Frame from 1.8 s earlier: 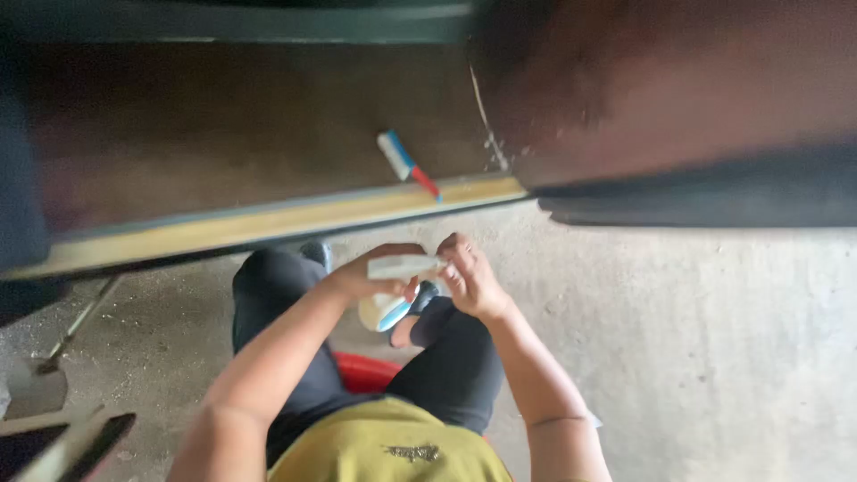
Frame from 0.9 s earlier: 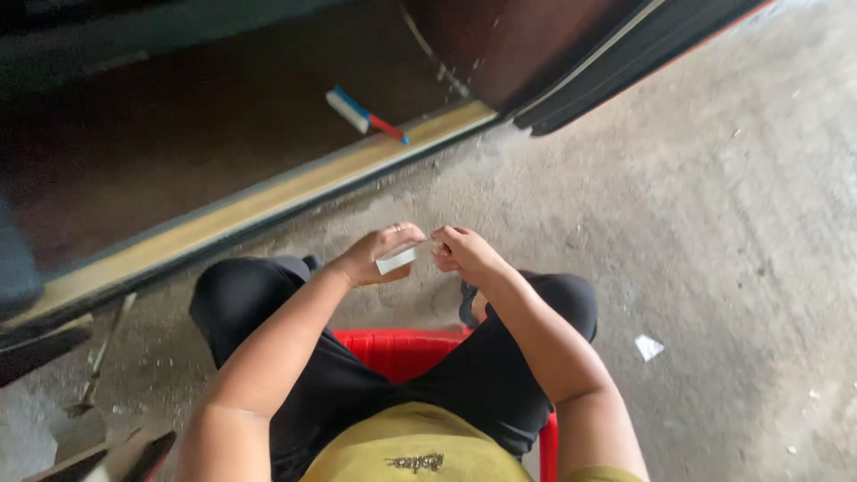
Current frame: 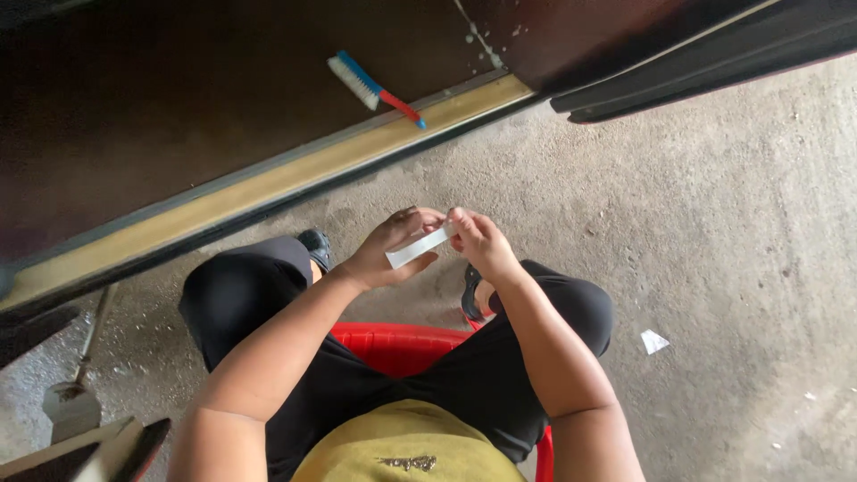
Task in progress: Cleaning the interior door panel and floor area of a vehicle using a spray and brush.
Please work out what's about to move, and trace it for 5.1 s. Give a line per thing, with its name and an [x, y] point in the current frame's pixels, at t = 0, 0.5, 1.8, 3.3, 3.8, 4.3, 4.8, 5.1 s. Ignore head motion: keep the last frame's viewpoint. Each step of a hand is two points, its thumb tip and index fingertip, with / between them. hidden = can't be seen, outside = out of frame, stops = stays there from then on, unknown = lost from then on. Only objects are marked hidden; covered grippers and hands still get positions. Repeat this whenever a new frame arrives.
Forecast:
white spray bottle: [416, 249] [401, 230] [410, 208] [405, 258] [419, 234] [445, 191] [453, 192] [447, 184]
left hand: [436, 258]/[443, 226] [427, 226]/[422, 223] [431, 209]/[427, 203] [424, 262]/[448, 240] [444, 247]/[459, 209] [469, 189]/[465, 179] [479, 192]/[476, 166] [472, 190]/[463, 163]
right hand: [457, 211]/[447, 230] [489, 188]/[457, 202] [451, 213]/[448, 206] [448, 240]/[447, 228] [484, 203]/[470, 199] [483, 204]/[481, 194] [436, 227]/[463, 176] [421, 227]/[472, 163]

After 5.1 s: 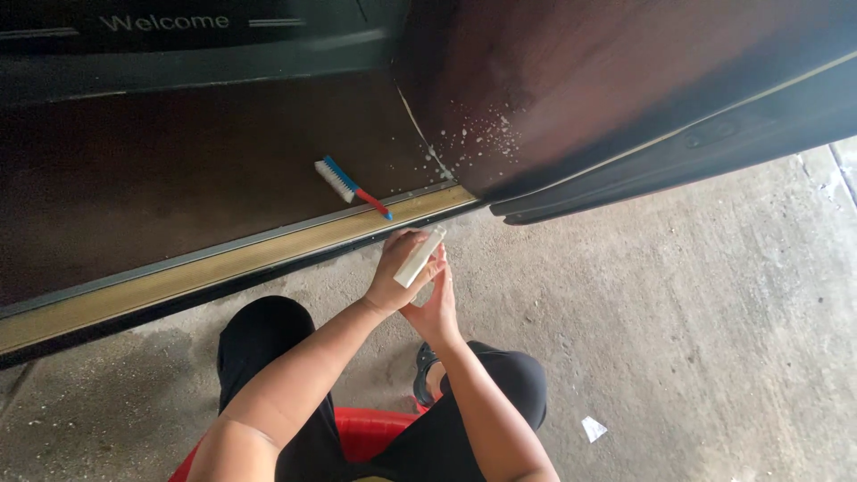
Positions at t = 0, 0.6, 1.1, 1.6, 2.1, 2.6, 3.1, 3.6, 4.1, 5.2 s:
white spray bottle: [420, 260] [436, 275] [437, 284] [459, 277] [468, 280] [468, 277] [468, 274] [464, 277] [467, 275] [417, 310]
left hand: [443, 264]/[437, 242] [454, 320]/[430, 220] [426, 260]/[435, 231] [408, 241]/[419, 232] [409, 242]/[420, 234] [414, 244]/[421, 235] [412, 241]/[419, 232] [411, 244]/[419, 233] [411, 242]/[418, 234] [430, 266]/[442, 268]
right hand: [393, 297]/[440, 246] [407, 280]/[439, 250] [447, 264]/[475, 241] [473, 261]/[485, 248] [485, 262]/[495, 257] [478, 258]/[491, 253] [484, 261]/[499, 249] [478, 260]/[484, 253] [479, 261]/[495, 250] [419, 303]/[419, 264]

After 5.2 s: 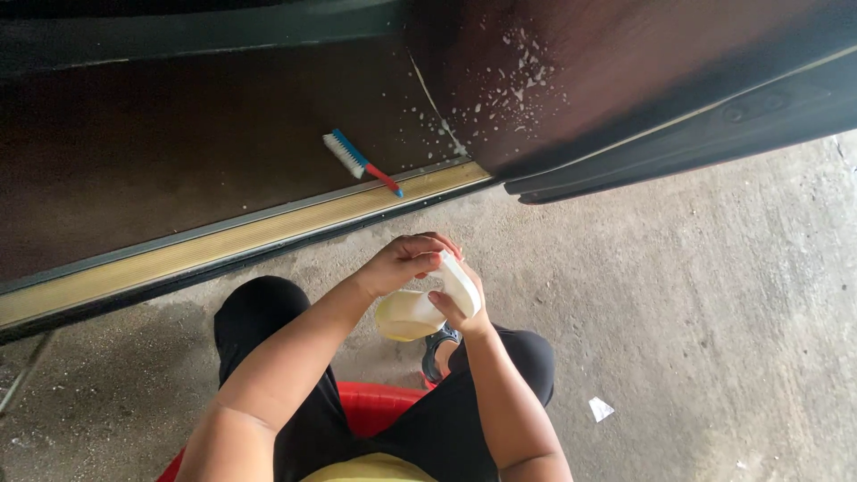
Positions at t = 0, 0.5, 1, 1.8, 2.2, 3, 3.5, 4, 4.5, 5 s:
white spray bottle: [428, 304] [415, 304] [456, 269] [472, 266] [473, 266] [472, 280] [461, 268] [254, 187] [217, 146] [217, 146]
left hand: [442, 259]/[454, 262] [441, 254]/[445, 259] [423, 224]/[431, 220] [425, 237]/[431, 222] [425, 239]/[429, 223] [422, 240]/[427, 225] [400, 229]/[399, 210] outside outside outside
right hand: [431, 297]/[431, 258] [424, 294]/[424, 264] [471, 246]/[480, 229] [480, 244]/[490, 239] [479, 247]/[492, 244] [488, 240]/[493, 237] [480, 236]/[491, 224] [262, 178]/[264, 135] [329, 183]/[302, 144] outside

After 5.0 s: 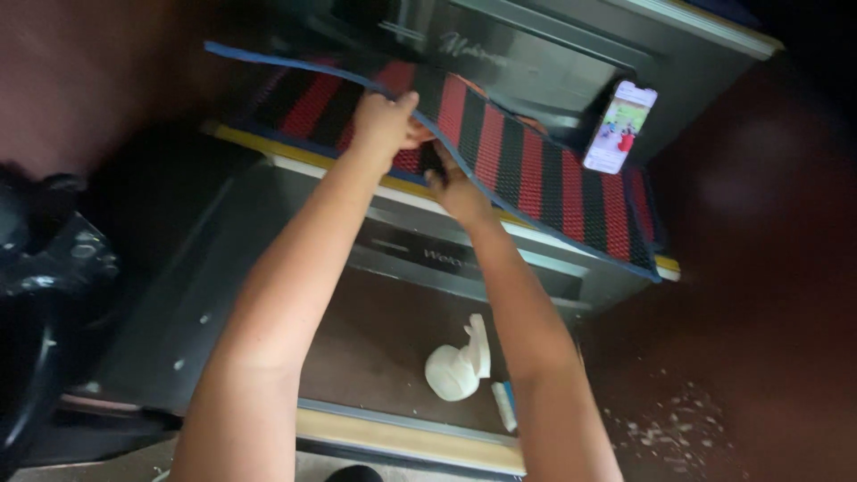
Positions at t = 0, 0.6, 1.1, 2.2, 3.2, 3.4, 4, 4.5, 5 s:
blue and red scrub brush: [506, 408] [506, 408] [506, 408] [501, 414] [602, 427] [645, 408] [708, 374] [665, 353] [634, 311]
orange towel: hidden [369, 118] [363, 340] [335, 338] stops
left hand: [417, 91]/[423, 101] [423, 100]/[422, 110] [390, 124]/[390, 133] [505, 443]/[505, 431] [523, 444]/[518, 438] [522, 446]/[516, 439] [514, 446]/[509, 428] [512, 439]/[509, 411] [511, 442]/[508, 408]
right hand: [428, 173]/[439, 139] [410, 179]/[403, 164] [372, 322]/[368, 310] [512, 451]/[522, 441] [606, 470]/[610, 432] [636, 460]/[651, 446] [659, 428]/[679, 432] [641, 408]/[666, 402] [618, 339]/[645, 316]

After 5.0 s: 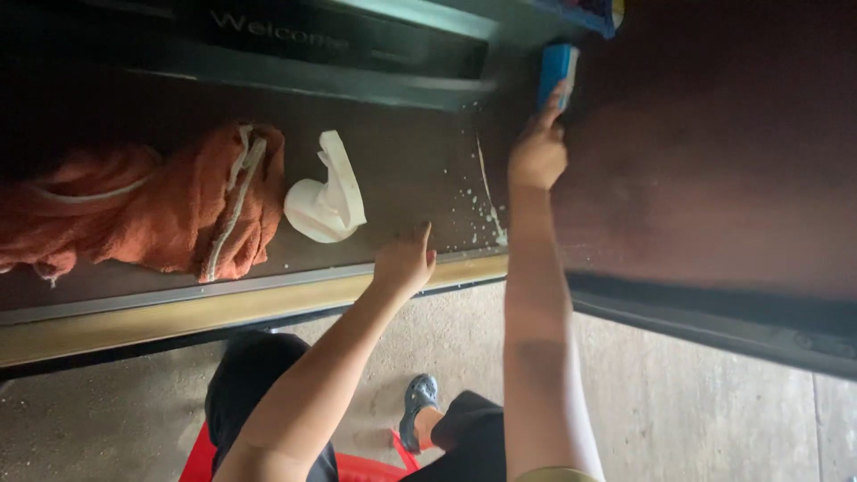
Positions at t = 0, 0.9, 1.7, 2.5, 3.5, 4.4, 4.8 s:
blue and red scrub brush: [556, 87] [494, 225] [517, 246] [526, 258] [514, 230] [591, 216] [515, 214]
left hand: [434, 252]/[426, 220] [433, 256]/[426, 234] [434, 256]/[435, 237] [457, 270]/[457, 254] [485, 232]/[511, 214] [551, 228]/[586, 216] [487, 220]/[507, 199]
right hand: [536, 124]/[567, 91] [482, 241]/[499, 221] [505, 264]/[519, 237] [513, 271]/[521, 249] [509, 296]/[513, 278] [519, 292]/[524, 273] [525, 286]/[530, 270]

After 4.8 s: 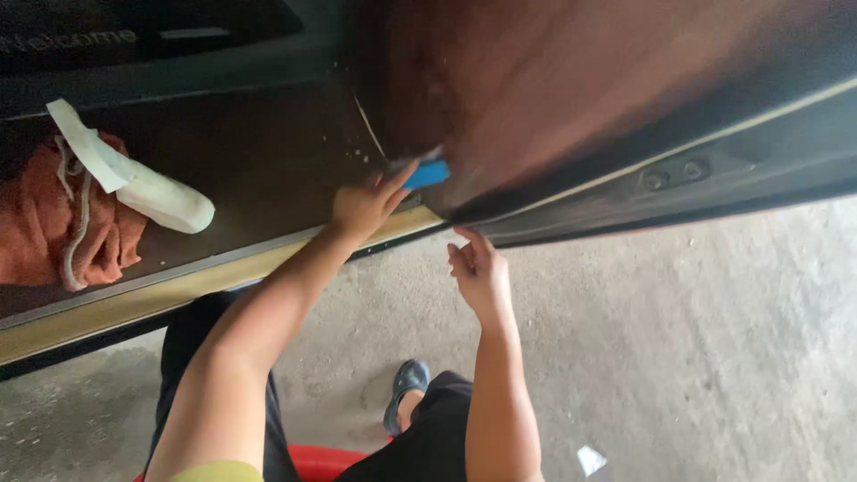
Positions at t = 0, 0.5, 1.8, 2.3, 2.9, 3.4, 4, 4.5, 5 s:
blue and red scrub brush: [416, 174] [376, 208] [376, 249] [461, 190] [386, 107] [441, 137] [495, 159] [488, 71] [446, 70]
left hand: [406, 192]/[413, 163] [367, 228]/[359, 193] [363, 263]/[350, 241] [366, 271]/[351, 244] [366, 267]/[354, 237] [363, 279]/[354, 241] [378, 266]/[365, 247] [386, 262]/[371, 239] [385, 256]/[376, 237]
right hand: [450, 247]/[455, 230] [450, 244]/[451, 233] [459, 230]/[471, 214] [464, 209]/[466, 184] [399, 134]/[389, 111] [443, 171]/[452, 161] [494, 195]/[501, 172] [500, 130]/[512, 125] [460, 108]/[464, 91]

